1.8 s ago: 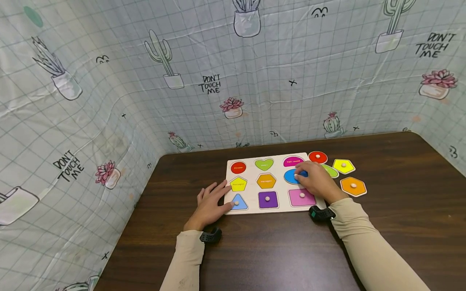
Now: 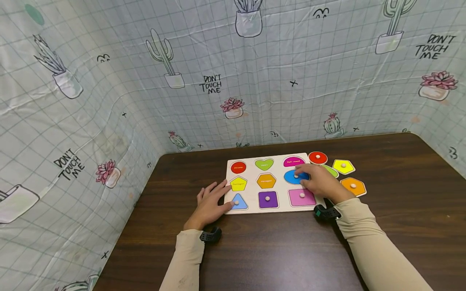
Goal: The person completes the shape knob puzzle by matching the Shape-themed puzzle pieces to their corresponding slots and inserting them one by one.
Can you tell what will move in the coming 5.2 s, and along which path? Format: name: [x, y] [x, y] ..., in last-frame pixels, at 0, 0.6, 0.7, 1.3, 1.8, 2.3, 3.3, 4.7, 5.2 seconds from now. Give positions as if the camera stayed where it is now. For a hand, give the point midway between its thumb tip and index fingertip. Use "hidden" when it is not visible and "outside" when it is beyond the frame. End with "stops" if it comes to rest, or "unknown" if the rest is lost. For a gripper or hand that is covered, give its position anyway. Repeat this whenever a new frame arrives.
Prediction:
orange hexagon puzzle piece: [354, 187] [354, 187] [354, 187] [354, 187] [354, 187] [354, 187] [353, 185] [333, 172] [310, 172]
right hand: [298, 178] [303, 171] [306, 170] [328, 168] [341, 170] [348, 177] [350, 184] [332, 172] [311, 170]

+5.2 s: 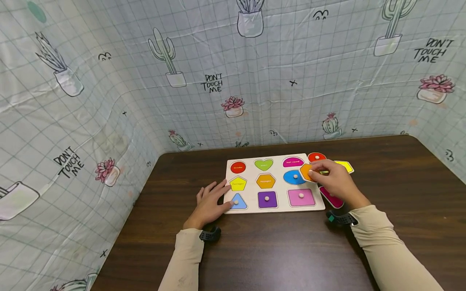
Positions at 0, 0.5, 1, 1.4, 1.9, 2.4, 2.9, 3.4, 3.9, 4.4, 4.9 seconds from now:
orange hexagon puzzle piece: [310, 172] [301, 171] [291, 169] [283, 170] [275, 170] [268, 174] [267, 178] stops
right hand: [310, 171] [301, 169] [290, 168] [282, 169] [274, 170] [268, 174] [267, 177] [266, 179] stops

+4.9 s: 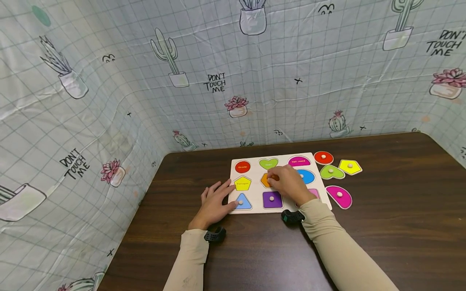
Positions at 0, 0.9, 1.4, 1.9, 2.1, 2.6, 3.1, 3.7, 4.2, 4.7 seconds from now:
right hand: [268, 179] [278, 174] [295, 170] [323, 160] [334, 160] [348, 159] [346, 158] [346, 160] [346, 163] [350, 164]

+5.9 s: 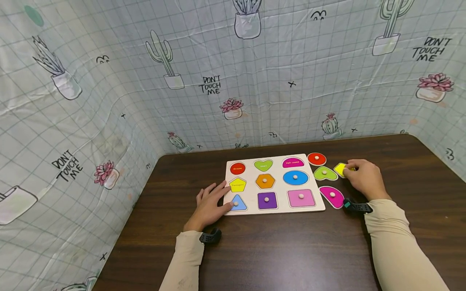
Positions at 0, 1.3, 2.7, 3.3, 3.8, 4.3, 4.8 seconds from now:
yellow pentagon puzzle piece: [343, 170] [331, 162] [293, 170] [285, 175] [270, 177] [255, 177] [251, 177]
right hand: [345, 168] [333, 159] [296, 168] [286, 174] [272, 176] [257, 176] [253, 177]

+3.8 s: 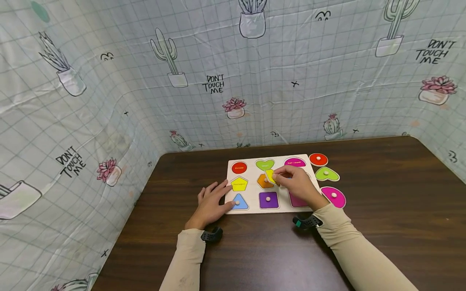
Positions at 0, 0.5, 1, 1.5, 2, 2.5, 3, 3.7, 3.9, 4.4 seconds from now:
yellow pentagon puzzle piece: [272, 176] [257, 177] [253, 176] [247, 179] [242, 181] [239, 183] stops
right hand: [274, 175] [259, 176] [255, 177] [249, 178] [245, 181] stops

